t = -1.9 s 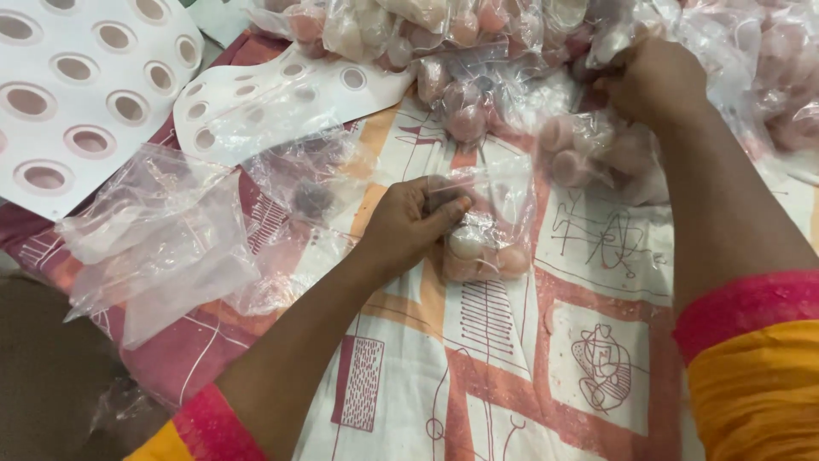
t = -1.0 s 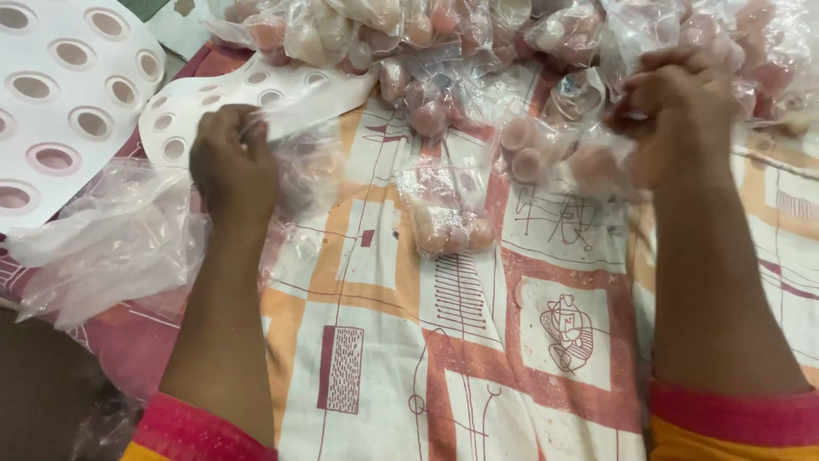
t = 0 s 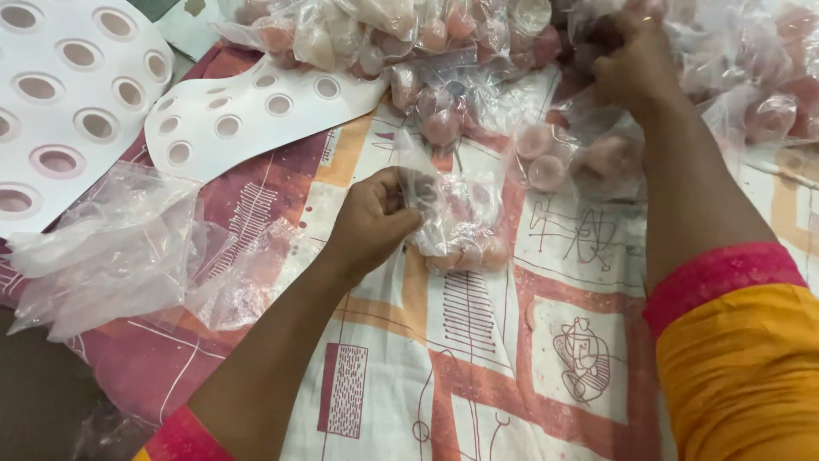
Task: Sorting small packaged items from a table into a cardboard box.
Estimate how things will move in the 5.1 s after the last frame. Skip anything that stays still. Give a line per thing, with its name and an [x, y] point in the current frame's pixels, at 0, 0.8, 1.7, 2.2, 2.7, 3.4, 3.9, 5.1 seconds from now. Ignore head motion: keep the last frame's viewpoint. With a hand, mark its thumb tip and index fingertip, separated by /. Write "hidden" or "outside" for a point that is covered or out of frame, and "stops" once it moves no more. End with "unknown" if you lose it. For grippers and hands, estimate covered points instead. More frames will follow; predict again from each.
dusky pink cone: hidden hidden hidden [492, 190] [483, 193] [598, 196] stops
clear bag of pink cones with blue label: [543, 156] [543, 156] [551, 246] [548, 254] stops
clear bag of large pale pink pieces: [612, 163] [612, 163] hidden hidden hidden [710, 250] hidden [760, 267]
clear bag of dark blue and red cones: [704, 149] [704, 149] [704, 149] [704, 149] [704, 149] [672, 157] hidden [699, 149]
left hand: [421, 209]/[428, 192] [416, 188]/[422, 204] [415, 190]/[424, 201] [418, 191]/[425, 206] [408, 186]/[424, 200] [420, 189]/[429, 196] [419, 195]/[429, 202] [431, 192]/[439, 202]
right hand: [592, 71]/[585, 38] [613, 58]/[611, 34] [486, 172]/[478, 154] [605, 82]/[620, 67] [524, 183]/[509, 163] [659, 191]/[672, 171] [607, 69]/[593, 53] [542, 175]/[534, 149]

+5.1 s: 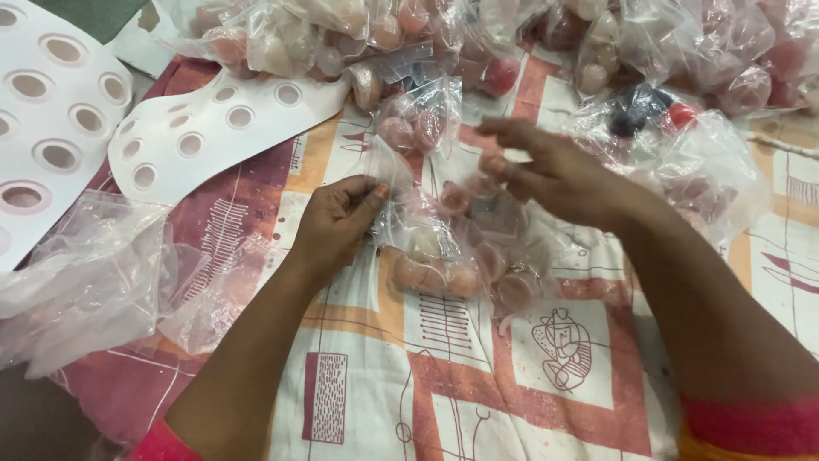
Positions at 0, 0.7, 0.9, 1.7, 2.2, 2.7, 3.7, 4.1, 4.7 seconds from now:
clear zip bag with a dark cone: [399, 199] [323, 163] [328, 166] [346, 174] [389, 184] [401, 195] [396, 203] [399, 193] [377, 201]
dusky pink cone: [504, 188] [504, 188] [504, 188] [504, 188] [504, 188] [504, 188] [514, 194] [391, 207] [354, 235]
light pink cone: [397, 171] [397, 171] [397, 171] [397, 171] [414, 214] [406, 237] hidden hidden hidden
clear bag of pink cones with blue label: [504, 250] [504, 250] [504, 250] [544, 310] [510, 305] stops
left hand: [385, 191]/[397, 200] [312, 148]/[320, 165] [302, 142]/[313, 178] [305, 162]/[329, 179] [393, 204]/[403, 197] [410, 222]/[396, 218] [383, 208]/[379, 194] [387, 205]/[387, 194] [354, 192]/[358, 159]
right hand: [495, 162]/[488, 136] [671, 183]/[661, 156] [586, 191]/[581, 156] [475, 255]/[470, 228] [416, 221]/[415, 188] [406, 246]/[405, 209] [515, 196]/[538, 179] [423, 222]/[436, 181] [459, 188]/[411, 194]

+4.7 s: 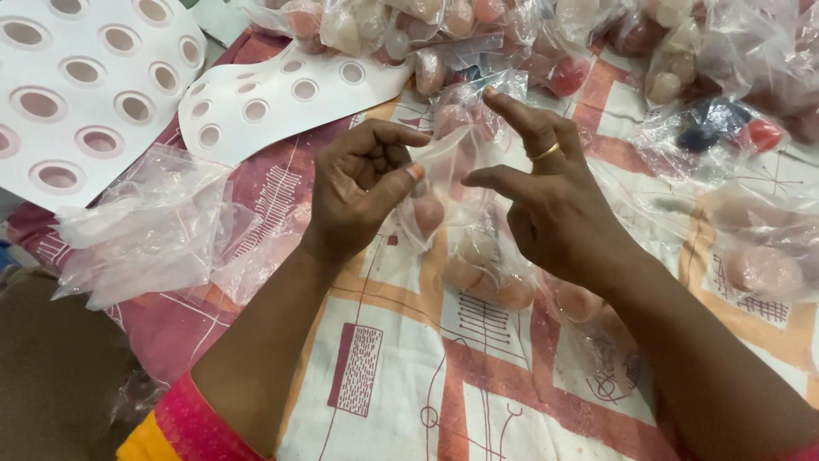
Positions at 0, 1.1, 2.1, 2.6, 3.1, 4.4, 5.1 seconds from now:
clear zip bag with a dark cone: [438, 186] [449, 194] [450, 195] [443, 196] [449, 203] [450, 219] [448, 223]
dusky pink cone: [429, 211] [405, 241] [406, 230] [401, 229] [404, 229] [402, 243] [405, 246]
left hand: [416, 174]/[424, 142] [432, 169]/[436, 159] [392, 142]/[398, 141] [396, 144]/[400, 141] [421, 161]/[418, 154] [447, 195]/[447, 180] [453, 204]/[455, 185]
right hand: [522, 182]/[473, 182] [513, 185]/[514, 156] [520, 169]/[522, 174] [510, 179]/[520, 184] [512, 187]/[522, 188] [482, 205]/[494, 200] [483, 210]/[487, 207]

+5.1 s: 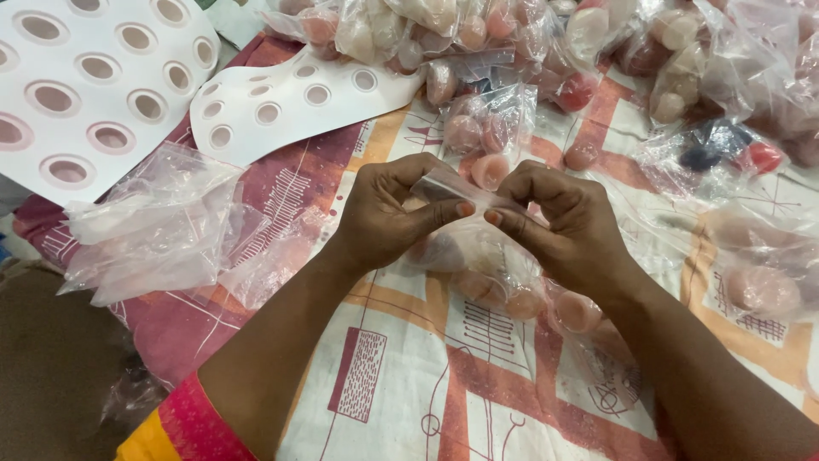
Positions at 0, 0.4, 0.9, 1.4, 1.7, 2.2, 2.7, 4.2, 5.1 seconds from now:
left hand: [465, 212]/[466, 194] [470, 217]/[473, 201] [472, 219]/[474, 206] [463, 209]/[464, 201] [457, 198]/[455, 191] [462, 205]/[461, 196] [468, 211]/[468, 199] [462, 206]/[460, 195] [454, 191]/[449, 181]
right hand: [492, 219]/[496, 217] [491, 221]/[496, 216] [488, 221]/[495, 217] [486, 218]/[495, 214] [488, 215]/[498, 211] [486, 217]/[495, 211] [486, 225]/[494, 217] [493, 214]/[502, 207] [513, 199]/[529, 201]

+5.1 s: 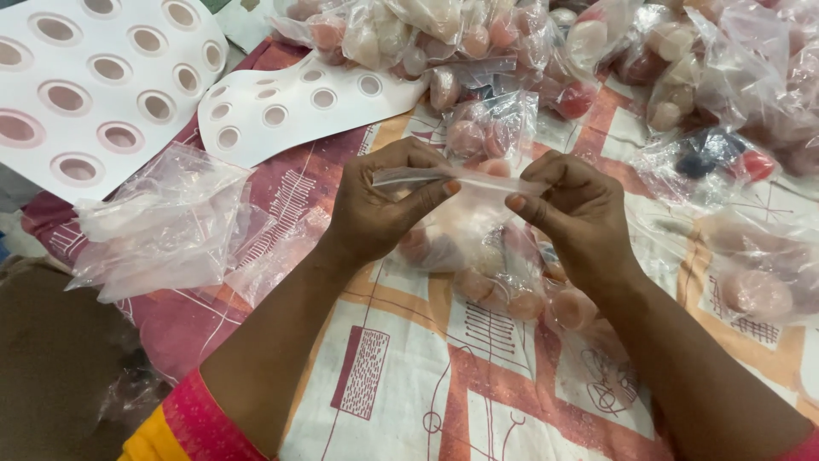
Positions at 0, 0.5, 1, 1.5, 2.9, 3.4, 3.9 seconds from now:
clear zip bag with a dark cone: [463, 220] [461, 226] [463, 232] [466, 228] [450, 191] [665, 154] hidden
small clear plastic bag: [278, 260] [278, 260] [278, 260] [278, 260] [278, 260] [334, 269] [376, 259]
dusky pink cone: [413, 245] [418, 250] hidden hidden [409, 224] [628, 206] hidden
left hand: [456, 192]/[451, 182] [464, 203]/[461, 192] [470, 210]/[469, 199] [463, 203]/[459, 192] [399, 127]/[395, 132] [358, 231]/[371, 215] [396, 214]/[403, 207]
right hand: [514, 201]/[530, 204] [507, 209]/[510, 202] [503, 210]/[502, 207] [504, 206]/[508, 204] [535, 177]/[546, 182] [700, 143]/[690, 147] unknown

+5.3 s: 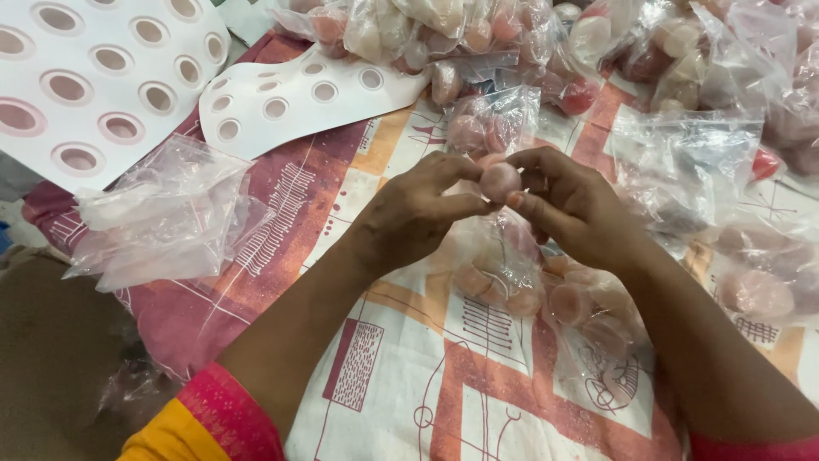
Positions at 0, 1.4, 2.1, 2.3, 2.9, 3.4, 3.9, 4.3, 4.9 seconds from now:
small clear plastic bag: [480, 211] [466, 198] [450, 200] [468, 217] [466, 222] [470, 219] [474, 208] [475, 208] [486, 191]
light pink cone: hidden hidden [526, 189] [539, 167] [508, 188] [510, 191] [481, 190] [483, 195] [471, 213]
mauve pink cone: [499, 182] [448, 229] [426, 227] [430, 231] [441, 243] [444, 252] [444, 246] [444, 242] hidden
left hand: [471, 207]/[492, 206] [455, 173]/[465, 180] [441, 171]/[456, 175] [469, 195]/[484, 201] [466, 195]/[479, 197] [470, 211]/[486, 204] [468, 197]/[485, 187] [470, 195]/[469, 181] [487, 201]/[465, 124]
right hand: [516, 194]/[506, 168] [544, 174]/[534, 149] [535, 184]/[527, 173] [547, 171]/[538, 150] [529, 180]/[512, 160] [523, 181]/[528, 153] [499, 223]/[493, 189] [513, 204]/[499, 194] [547, 186]/[535, 186]

